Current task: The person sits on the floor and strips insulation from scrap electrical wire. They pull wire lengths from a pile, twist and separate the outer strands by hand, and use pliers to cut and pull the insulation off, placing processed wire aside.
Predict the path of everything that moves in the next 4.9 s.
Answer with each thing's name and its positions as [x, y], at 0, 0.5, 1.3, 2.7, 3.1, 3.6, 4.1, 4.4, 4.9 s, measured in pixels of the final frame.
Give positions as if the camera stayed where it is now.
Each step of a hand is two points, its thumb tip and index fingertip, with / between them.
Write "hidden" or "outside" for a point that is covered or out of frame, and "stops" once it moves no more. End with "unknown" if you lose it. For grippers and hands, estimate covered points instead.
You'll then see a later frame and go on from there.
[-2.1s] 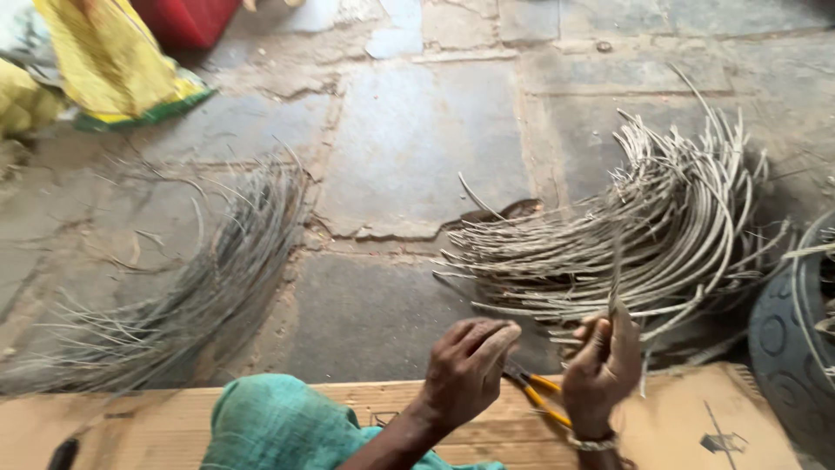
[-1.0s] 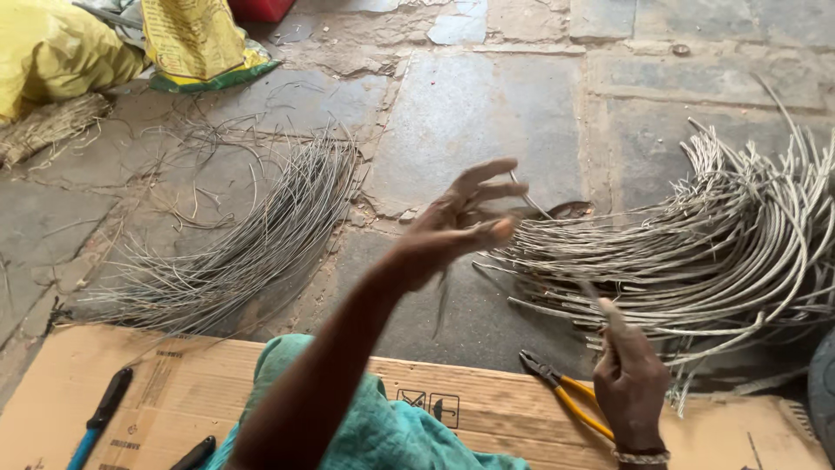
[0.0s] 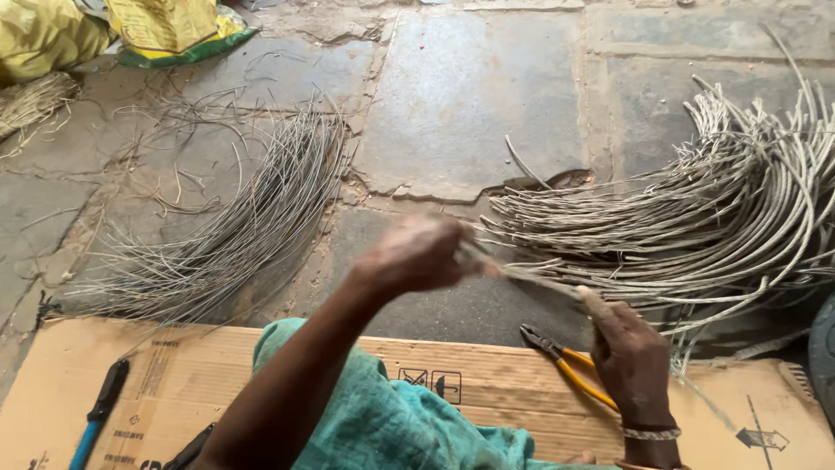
bunch of loose grey wire strands: [528, 277] [553, 287] [488, 266] [750, 333] hidden hidden hidden hidden hidden
left hand: [486, 271]/[476, 258] [523, 287]/[497, 295] [505, 249]/[528, 265] [389, 264]/[380, 250] [384, 286]/[375, 267] [427, 346]/[430, 326] [453, 348]/[455, 335] [577, 318]/[585, 312] [659, 336]/[659, 327]
right hand: [595, 317]/[578, 289] [627, 318]/[632, 298] [537, 320]/[524, 317] [752, 399]/[747, 376] outside outside/[764, 461] [554, 325]/[553, 325] [456, 359]/[461, 329] [451, 355]/[456, 338]

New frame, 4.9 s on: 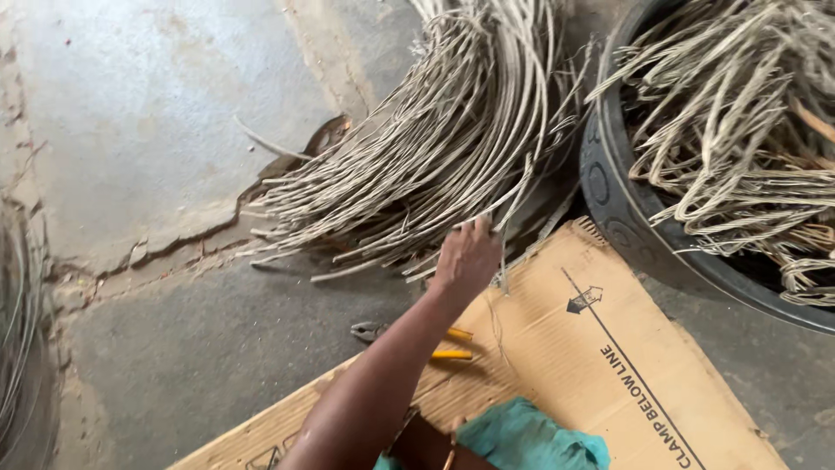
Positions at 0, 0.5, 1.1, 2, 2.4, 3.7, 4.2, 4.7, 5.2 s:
long twisted grey cable: [541, 111] [554, 107] [259, 235] [314, 348] [315, 346] outside outside outside outside
yellow-handled pliers: [417, 341] [417, 341] [417, 341] [417, 341] [417, 341] [416, 314] [378, 285] [364, 293] [373, 290]
left hand: [490, 242]/[487, 234] [502, 242]/[496, 239] [215, 424]/[214, 378] [217, 409]/[216, 405] [209, 409]/[198, 412] [225, 414]/[227, 409] [214, 436]/[218, 425] [209, 445]/[213, 429] [207, 444]/[216, 425]
right hand: [291, 419]/[291, 392] [291, 402]/[293, 382] [352, 289]/[340, 282] [405, 258]/[396, 256] [431, 245]/[428, 242] [409, 331]/[407, 301] [368, 306]/[356, 288] [360, 314]/[346, 295] [367, 308]/[365, 277]

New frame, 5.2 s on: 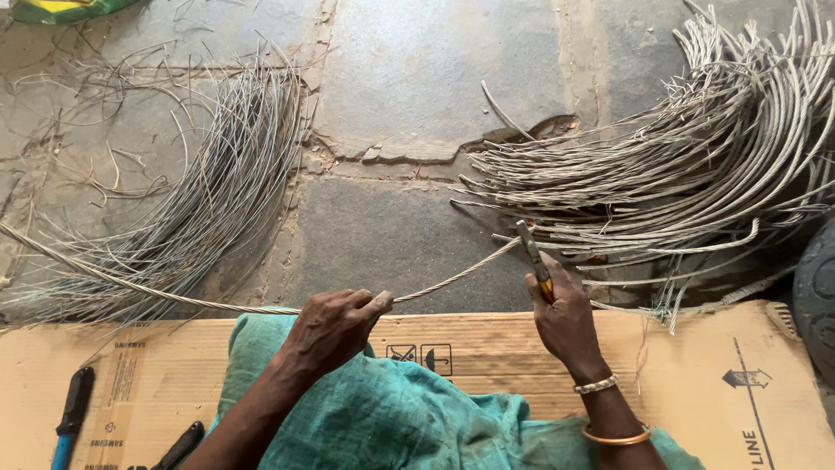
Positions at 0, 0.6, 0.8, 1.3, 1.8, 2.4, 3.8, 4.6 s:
long twisted grey cable: [261, 309] [338, 288] [358, 291] [351, 384] [333, 311] [254, 323] [449, 330] [429, 335]
yellow-handled pliers: [539, 268] [600, 264] [606, 267] [591, 274] [582, 270] [567, 304] [591, 291] [622, 287]
left hand: [375, 311]/[384, 302] [281, 303]/[269, 333] [287, 321]/[282, 335] [252, 393]/[219, 413] [259, 362]/[248, 368] [215, 325]/[191, 321] [573, 273]/[580, 280] [565, 275]/[567, 277]
right hand: [529, 279]/[536, 253] [570, 261]/[581, 270] [576, 259]/[575, 266] [559, 278]/[568, 286] [538, 269]/[555, 280] [555, 298]/[566, 293] [569, 292]/[568, 264] [611, 276]/[603, 262]

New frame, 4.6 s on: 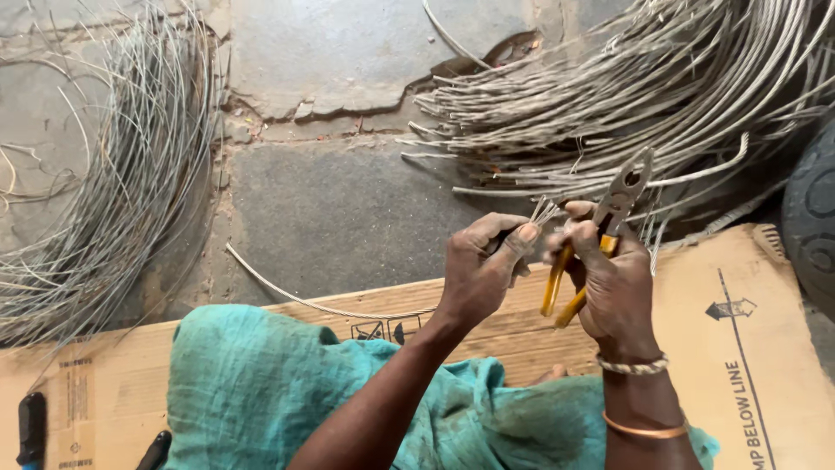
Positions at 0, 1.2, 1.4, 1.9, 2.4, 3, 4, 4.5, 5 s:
long twisted grey cable: [391, 315] [364, 315] [364, 314] [370, 301] [369, 284] [367, 279] [366, 296] [365, 317] [369, 330]
yellow-handled pliers: [598, 232] [551, 251] [544, 250] [546, 245] [554, 240] [562, 238] [565, 249] [559, 262] [552, 257]
left hand: [532, 229]/[536, 230] [491, 179]/[503, 189] [494, 184]/[505, 196] [494, 193]/[501, 198] [493, 192]/[501, 199] [493, 193]/[499, 198] [495, 221]/[493, 214] [495, 225]/[495, 225] [500, 212]/[507, 230]
right hand: [584, 225]/[574, 208] [545, 271]/[528, 245] [544, 274]/[533, 247] [552, 275]/[550, 229] [562, 263]/[561, 216] [572, 263]/[575, 212] [582, 277]/[570, 229] [537, 275]/[555, 258] [526, 279]/[545, 262]

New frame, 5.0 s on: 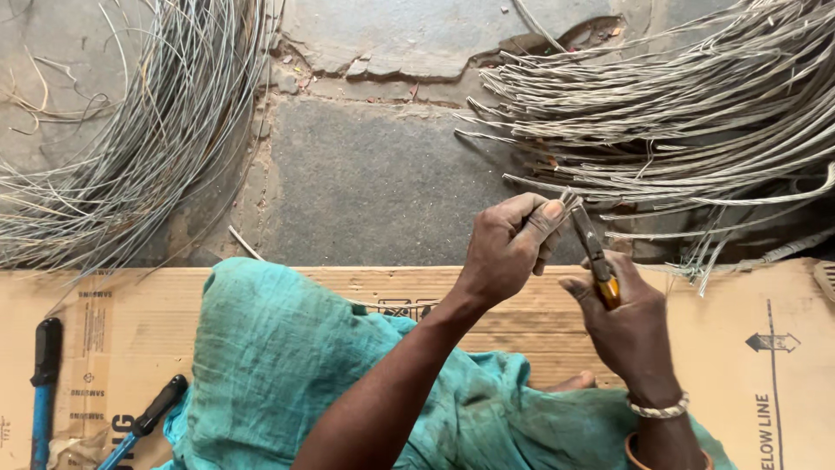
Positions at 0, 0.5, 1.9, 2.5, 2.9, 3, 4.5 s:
yellow-handled pliers: [598, 261] [604, 266] [582, 272] [590, 266] [599, 263] [602, 262] [583, 270]
left hand: [559, 207]/[560, 226] [525, 189]/[531, 211] [543, 198]/[543, 216] [559, 197]/[570, 217] [567, 209]/[573, 205] [571, 214]/[567, 195] [545, 217]/[537, 211]
right hand: [567, 280]/[589, 265] [570, 278]/[585, 270] [557, 280]/[574, 259] [568, 268]/[593, 246] [567, 268]/[589, 249] [568, 266]/[592, 248] [555, 273]/[579, 252]

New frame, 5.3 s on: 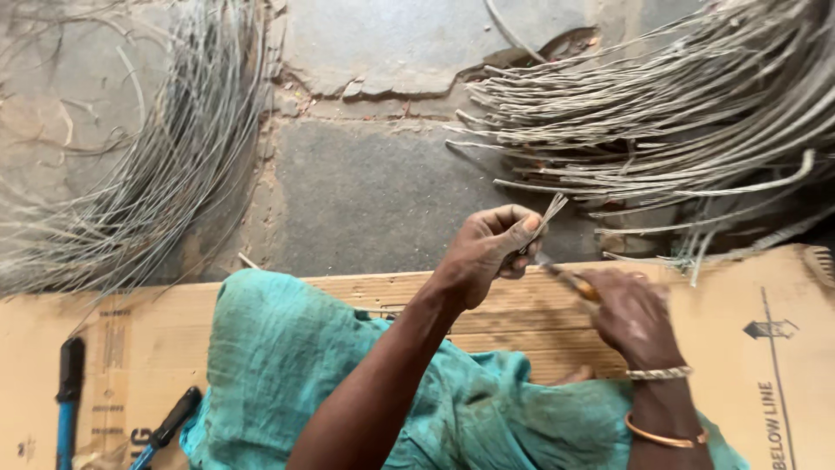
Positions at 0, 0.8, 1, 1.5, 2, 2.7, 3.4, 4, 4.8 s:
long twisted grey cable: [398, 313] [438, 294] [447, 286] [454, 293] [438, 283] [450, 287] [460, 296] [475, 284] [502, 290]
yellow-handled pliers: [581, 286] [578, 317] stops
left hand: [534, 221]/[537, 234] [579, 252]/[576, 240] [588, 247]/[582, 241] [595, 247]/[587, 240] [573, 223]/[575, 230] [571, 225]/[569, 215] [565, 263]/[568, 254] [582, 245]/[584, 260] [570, 245]/[581, 257]
right hand: [571, 276]/[586, 250] [591, 228]/[588, 223] [598, 228]/[597, 223] [603, 236]/[617, 225] [638, 235]/[636, 228] [598, 237]/[594, 235] [632, 220]/[617, 220] [609, 229]/[591, 223] [611, 227]/[598, 216]

